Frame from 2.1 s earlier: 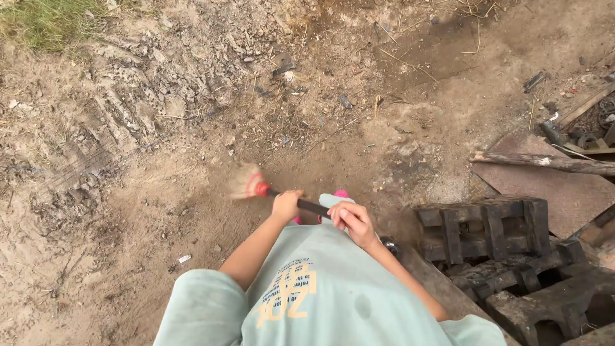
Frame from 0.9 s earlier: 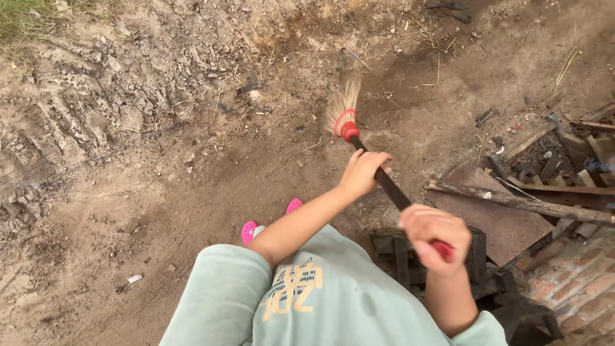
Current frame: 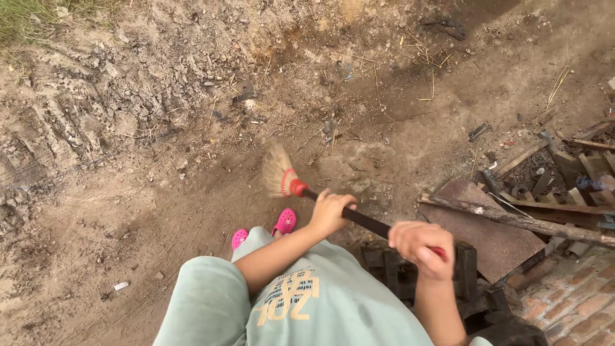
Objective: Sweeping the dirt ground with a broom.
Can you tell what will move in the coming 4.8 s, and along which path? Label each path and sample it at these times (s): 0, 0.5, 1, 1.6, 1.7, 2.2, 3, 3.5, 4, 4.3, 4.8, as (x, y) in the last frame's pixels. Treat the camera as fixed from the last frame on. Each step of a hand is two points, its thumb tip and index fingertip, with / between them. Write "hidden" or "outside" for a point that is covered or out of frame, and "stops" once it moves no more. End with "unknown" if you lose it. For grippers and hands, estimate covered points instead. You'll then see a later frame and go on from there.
straw broom with black handle and red collar: (322, 200) (357, 163) (181, 201) (173, 161) (142, 165) (253, 97) (276, 20) (250, 41) outside outside outside
left hand: (355, 208)/(354, 204) (394, 182)/(394, 170) (216, 203)/(216, 194) (235, 178)/(239, 166) (204, 173)/(207, 165) (303, 137)/(298, 128) (317, 66)/(316, 56) (284, 83)/(286, 78) (221, 34)/(222, 34) outside (256, 19)/(257, 22)
right hand: (420, 252)/(421, 259) (429, 282)/(430, 276) (216, 219)/(223, 221) (245, 208)/(248, 208) (194, 178)/(205, 190) (234, 168)/(250, 165) (322, 32)/(325, 41) (266, 28)/(275, 41) outside outside outside

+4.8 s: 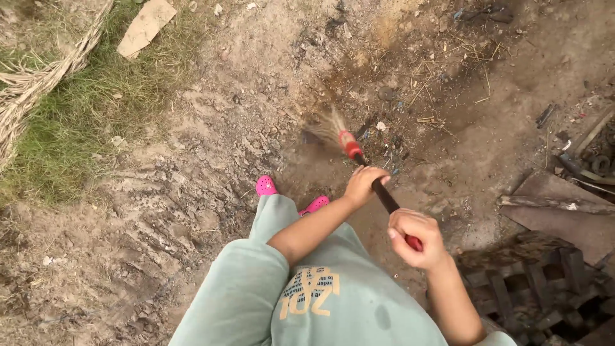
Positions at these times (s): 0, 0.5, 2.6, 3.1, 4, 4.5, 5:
straw broom with black handle and red collar: (365, 169) (358, 192) (502, 81) (390, 92) (489, 194) (472, 216) (460, 181)
left hand: (388, 180)/(384, 176) (392, 200)/(386, 198) (550, 103)/(541, 97) (396, 111)/(394, 110) (521, 237)/(528, 228) (458, 254)/(461, 247) (420, 213)/(422, 212)
right hand: (390, 230)/(403, 238) (467, 253)/(461, 259) unknown

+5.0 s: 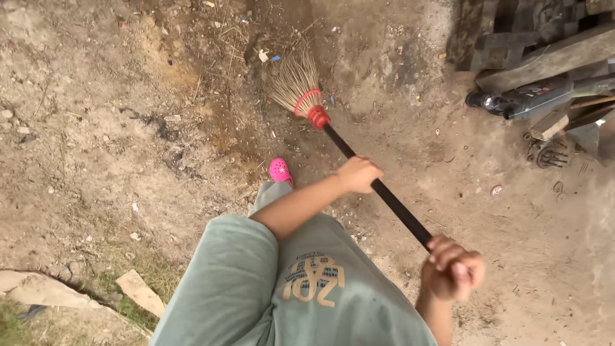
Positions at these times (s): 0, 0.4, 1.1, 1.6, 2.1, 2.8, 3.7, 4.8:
straw broom with black handle and red collar: (354, 158) (354, 193) (324, 166) (361, 175) (340, 124) (376, 77) outside outside
left hand: (371, 188)/(372, 185) (372, 214)/(368, 212) (337, 194)/(341, 190) (367, 201)/(364, 198) (357, 157)/(363, 153) (389, 117)/(394, 111) (353, 13)/(356, 12) outside
right hand: (459, 268)/(452, 273) (420, 260)/(417, 265) (393, 236)/(386, 240) (422, 250)/(405, 255) (465, 235)/(441, 231) (528, 127)/(508, 126) outside outside

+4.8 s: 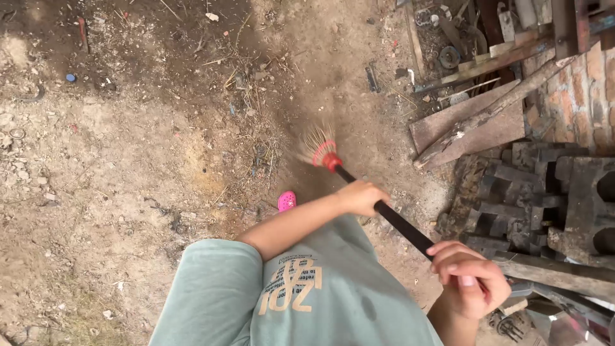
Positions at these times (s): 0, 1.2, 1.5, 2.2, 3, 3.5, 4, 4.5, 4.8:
straw broom with black handle and red collar: (356, 185) (487, 55) (446, 27) (413, 99) (312, 112) (302, 137) (309, 110) (239, 129) (265, 147)
left hand: (372, 207)/(379, 202) (484, 88)/(484, 85) (453, 62)/(452, 59) (437, 92)/(432, 88) (332, 85)/(324, 85) (309, 116)/(302, 114) (329, 80)/(309, 71) (252, 102)/(246, 102) (295, 104)/(276, 97)
right hand: (457, 265)/(444, 262) (573, 71)/(566, 77) (592, 51)/(584, 59) outside (419, 114)/(424, 104) (343, 106)/(349, 97) outside (302, 126)/(308, 117) outside/(363, 3)

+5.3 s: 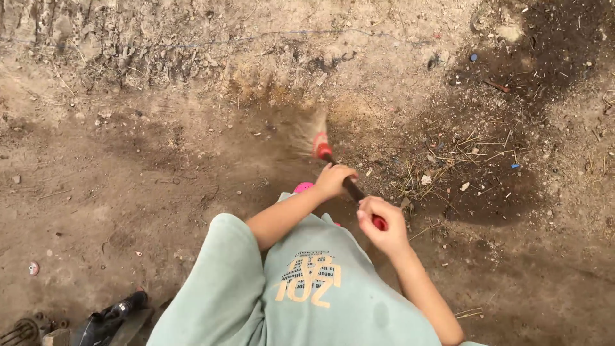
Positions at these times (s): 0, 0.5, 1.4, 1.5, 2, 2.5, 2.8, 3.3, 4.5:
straw broom with black handle and red collar: (334, 167) (278, 171) (365, 136) (391, 145) (339, 177) (354, 183) (328, 162) (348, 176) (477, 164)
left hand: (348, 189)/(353, 179) (304, 184)/(309, 174) (366, 160)/(376, 155) (391, 173)/(397, 171) (347, 202)/(356, 197) (364, 216)/(378, 202) (336, 177)/(342, 172) (360, 199)/(372, 194) (466, 196)/(473, 190)
right hand: (360, 215)/(367, 222) (340, 200)/(342, 209) (374, 187)/(379, 192) (403, 209)/(409, 214) (379, 217)/(387, 229) (467, 265)/(457, 272) (357, 202)/(362, 208) (442, 244)/(434, 254) (588, 277)/(564, 280)

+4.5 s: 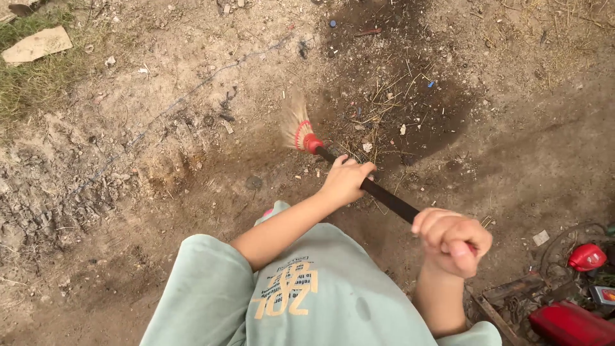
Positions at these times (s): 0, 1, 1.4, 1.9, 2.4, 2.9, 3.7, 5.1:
straw broom with black handle and red collar: (339, 164) (289, 107) (313, 200) (289, 234) (287, 292) (336, 180) (347, 133) (340, 105)
left hand: (366, 181)/(368, 171) (305, 139)/(309, 136) (293, 245)/(316, 253) (270, 234)/(277, 235) (264, 282)/(278, 283) (308, 192)/(310, 193) (315, 158)/(323, 162) (318, 140)/(322, 141)
right hand: (443, 237)/(436, 244) (310, 139)/(314, 155) outside (240, 259)/(247, 249) outside (274, 235)/(280, 227) (294, 201)/(293, 193) (297, 170)/(295, 165)

